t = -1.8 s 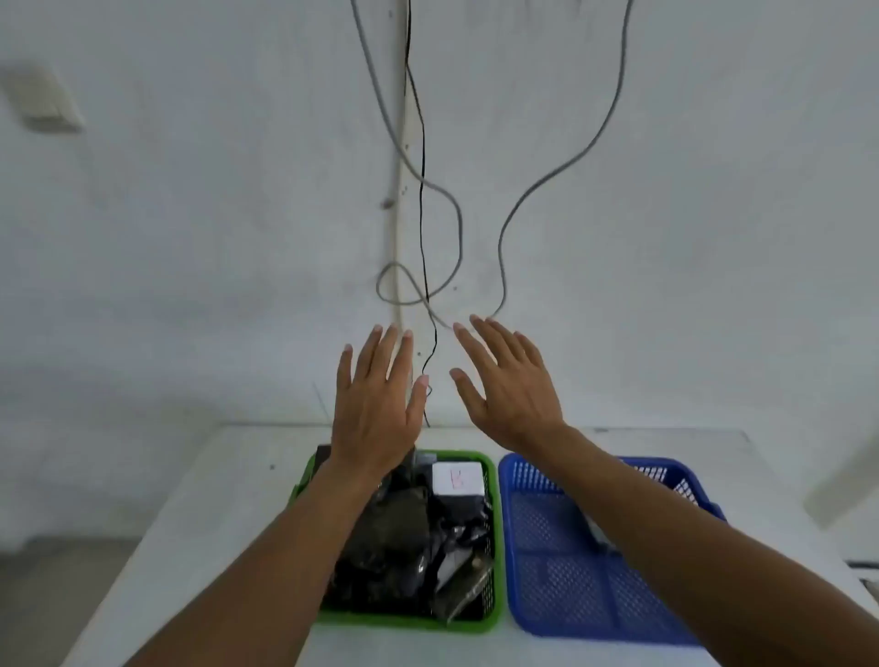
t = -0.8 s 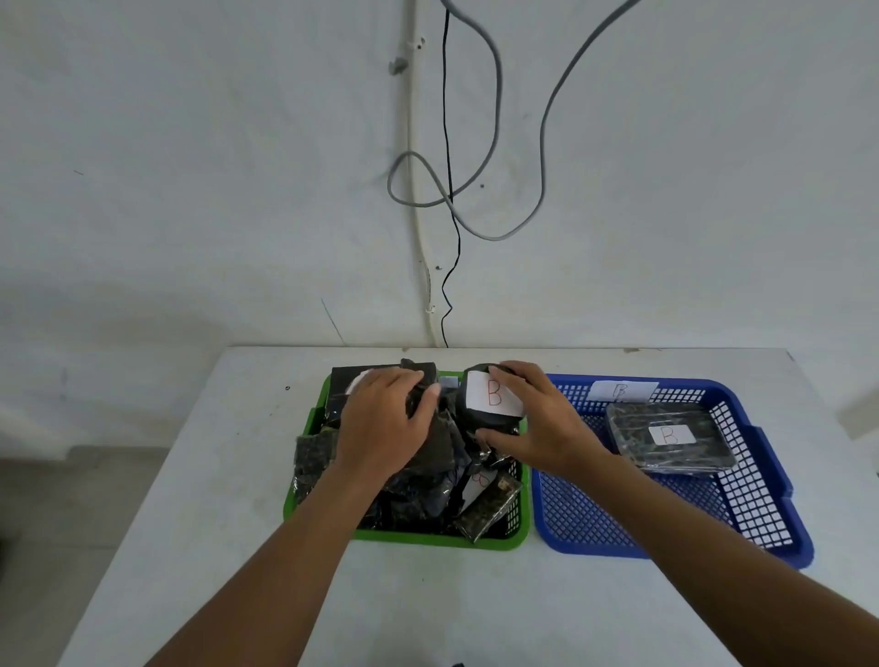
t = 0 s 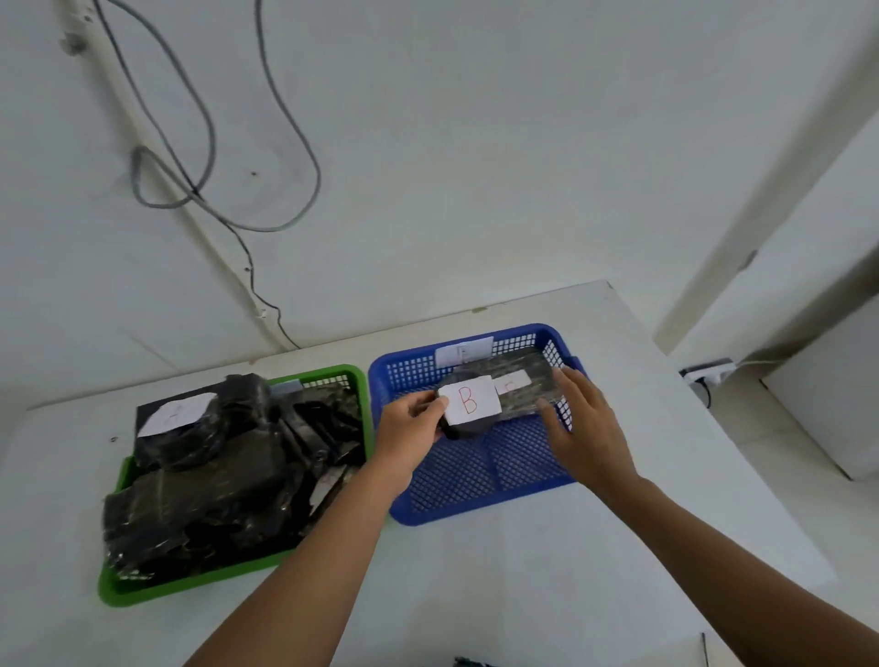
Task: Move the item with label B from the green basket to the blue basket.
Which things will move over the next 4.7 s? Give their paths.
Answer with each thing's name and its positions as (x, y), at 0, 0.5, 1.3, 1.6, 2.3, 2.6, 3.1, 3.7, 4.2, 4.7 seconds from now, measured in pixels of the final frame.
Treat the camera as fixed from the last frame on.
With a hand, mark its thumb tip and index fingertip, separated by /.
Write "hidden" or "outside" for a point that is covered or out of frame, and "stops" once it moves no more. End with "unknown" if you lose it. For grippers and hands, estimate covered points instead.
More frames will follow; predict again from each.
small black cube package labeled B: (468, 406) (518, 370) (533, 364) stops
long dark wrapped package with yellowish B label: (220, 474) (220, 474) (220, 474) (220, 474) (195, 491) (223, 492) (310, 439) (493, 421) (536, 442) (519, 455)
left hand: (443, 399)/(441, 393) (495, 367)/(494, 360) (421, 398)/(409, 376) (267, 429)/(250, 403) (182, 527)/(149, 488) (178, 494)/(176, 484) (264, 451)/(283, 466) (392, 430)/(367, 403) (491, 507)/(472, 483) (485, 506)/(468, 493)
right hand: (541, 403)/(554, 368) (582, 380)/(575, 382) (521, 395)/(525, 361) (373, 413)/(369, 376) (258, 494)/(233, 443) (264, 444)/(273, 432) (345, 397)/(354, 393) (523, 391)/(524, 383) (567, 421)/(578, 395) (544, 456)/(557, 418)

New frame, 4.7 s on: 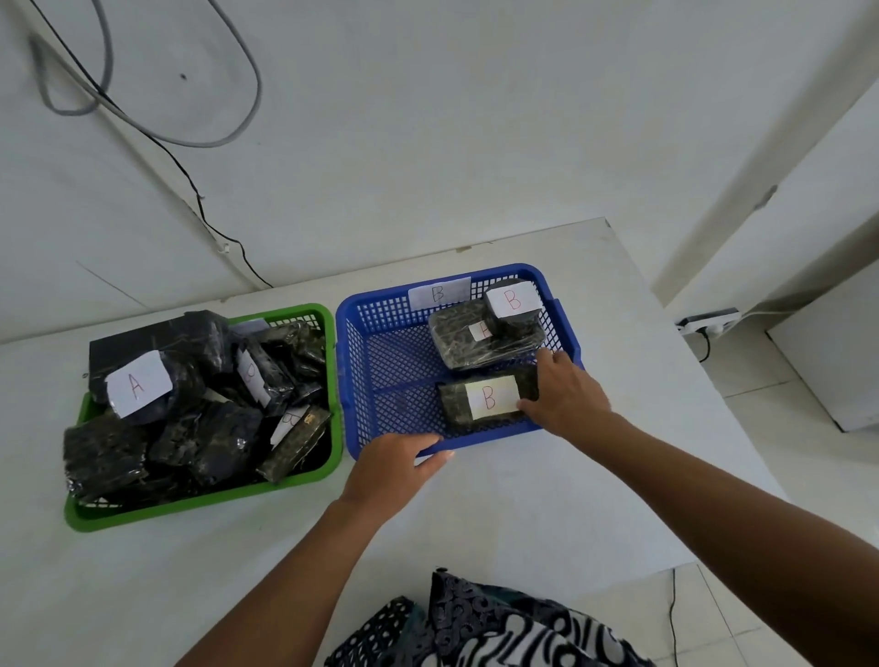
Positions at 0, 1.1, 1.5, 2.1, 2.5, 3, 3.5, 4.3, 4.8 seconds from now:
large black box package labeled B: (141, 347) (141, 347) (141, 347) (141, 347) (135, 328) (156, 318) (356, 323) (397, 360) (406, 345)
left hand: (449, 448)/(435, 435) (350, 399)/(339, 376) (122, 384)/(106, 355) (107, 348)/(93, 321) (70, 325)/(67, 317) (132, 292)/(143, 297) (300, 282)/(310, 295) (364, 299)/(367, 290) (357, 292)/(361, 283)
right hand: (516, 400)/(534, 363) (447, 375)/(444, 342) (224, 356)/(216, 316) (185, 327)/(203, 295) (173, 319)/(184, 295) (161, 350)/(168, 291) (357, 319)/(370, 299) (401, 359)/(413, 332) (383, 372)/(395, 342)

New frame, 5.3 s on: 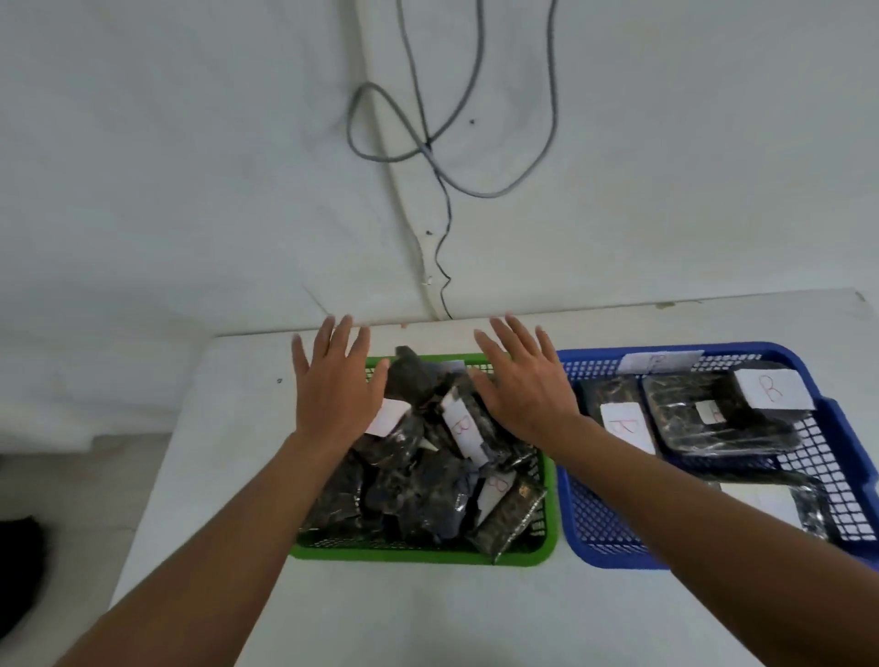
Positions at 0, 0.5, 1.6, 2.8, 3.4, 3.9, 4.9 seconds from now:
small black block package labeled B: (411, 374) (402, 370) (377, 371) (684, 455) (640, 464) (647, 432) (631, 383)
left hand: (382, 362)/(362, 331) (346, 390)/(324, 354) (362, 364)/(364, 359) (592, 479)/(565, 427) (579, 497)/(547, 446) (572, 483)/(546, 435) (573, 474)/(548, 430)
right hand: (475, 366)/(481, 328) (409, 380)/(407, 342) (406, 377)/(399, 335) (703, 459)/(713, 426) (662, 468)/(679, 447) (656, 444)/(668, 421) (618, 409)/(624, 378)

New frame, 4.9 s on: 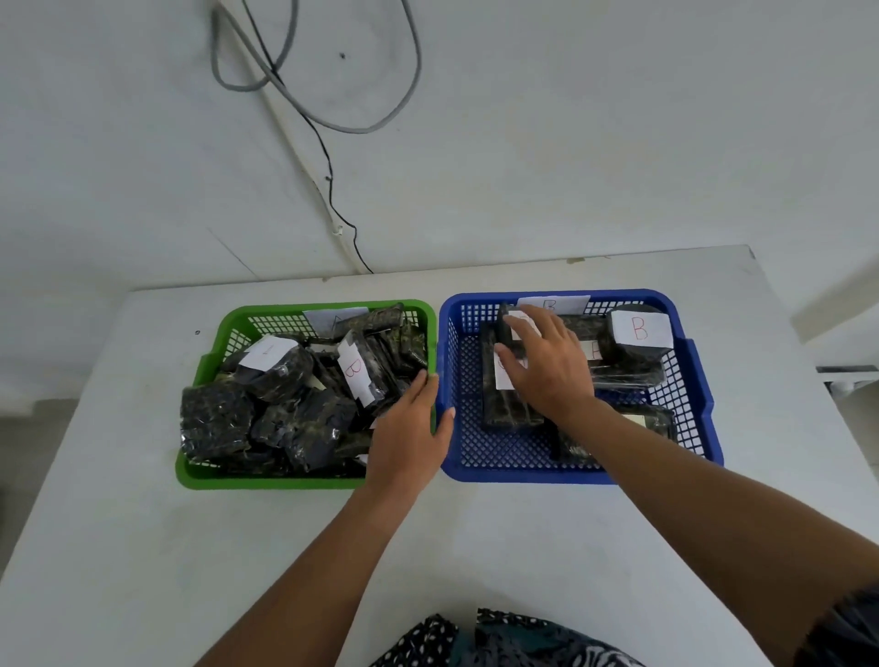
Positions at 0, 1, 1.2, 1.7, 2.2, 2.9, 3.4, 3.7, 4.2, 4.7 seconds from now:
slim dark package with wide white B label: (361, 370) (355, 362) (366, 360) (467, 373) (518, 443) (501, 443) (498, 444) (497, 443) (498, 445) (505, 449)
left hand: (449, 405)/(433, 367) (281, 378)/(277, 347) (294, 358)/(289, 335) (435, 361)/(430, 348) (453, 414)/(443, 385) (452, 423)/(425, 379) (452, 424)/(432, 386) (454, 424)/(433, 386) (443, 411)/(433, 381) (381, 366)/(370, 327)
right hand: (499, 348)/(509, 320) (353, 372)/(362, 326) (355, 365)/(370, 316) (480, 390)/(481, 356) (542, 439)/(535, 418) (516, 447)/(527, 419) (510, 445)/(523, 436) (509, 447)/(521, 430) (517, 430)/(525, 428) (429, 380)/(433, 347)

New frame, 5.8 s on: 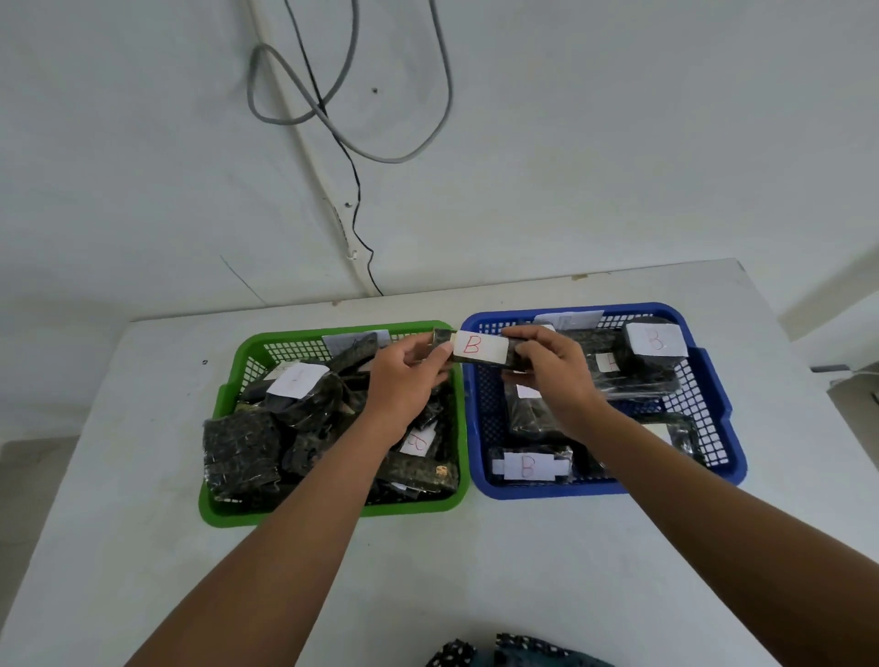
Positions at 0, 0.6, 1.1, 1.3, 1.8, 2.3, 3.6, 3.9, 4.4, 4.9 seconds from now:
small black block package labeled B: (537, 339) (537, 339) (537, 339) (537, 339) (537, 339) (537, 339) (537, 339) (527, 335) (489, 337) (493, 335)
slim dark package with wide white B label: (530, 465) (530, 465) (530, 465) (522, 445) (527, 445) (532, 439) (529, 396) stops
thin flat dark package labeled B: (479, 348) (641, 425) (627, 432) (643, 421) stops
left hand: (445, 345)/(438, 336) (548, 432)/(547, 402) (526, 433)/(531, 408) (512, 418)/(517, 396) (511, 416)/(516, 399) (516, 404)/(516, 383) (476, 390)/(465, 356) (474, 391)/(465, 355) (476, 393)/(465, 357) (401, 380)/(388, 349)
right hand: (520, 348)/(501, 337) (678, 418)/(668, 414) (630, 414)/(629, 405) (558, 436)/(561, 428) (547, 434)/(546, 419) (553, 420)/(545, 416) (524, 411)/(532, 371) (525, 351)/(534, 326) (496, 364)/(494, 335) (438, 394)/(427, 357)

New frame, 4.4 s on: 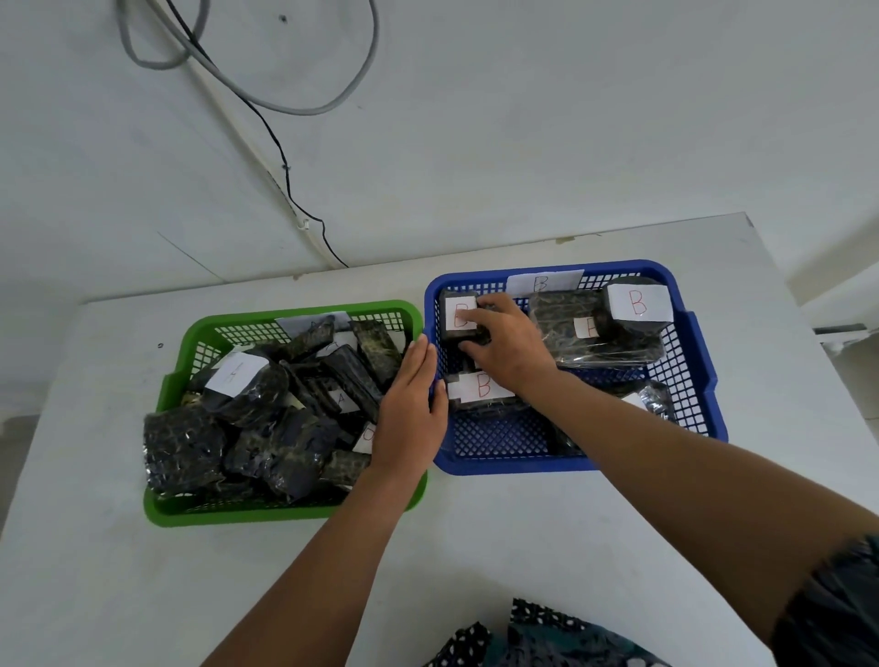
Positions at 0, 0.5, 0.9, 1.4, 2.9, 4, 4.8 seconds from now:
narrow dark bar package labeled B: (379, 351) (379, 351) (373, 340) (397, 363) (493, 438) (486, 436) (498, 436)
left hand: (440, 381)/(429, 341) (352, 370)/(339, 335) (313, 381)/(299, 346) (340, 350)/(347, 336) (437, 428)/(414, 380) (438, 427)/(415, 381) (309, 399)/(289, 360)
right hand: (465, 346)/(465, 314) (395, 385)/(383, 344) (385, 378)/(369, 340) (444, 350)/(411, 347) (534, 429)/(534, 427) (510, 430)/(517, 430) (351, 397)/(355, 363)

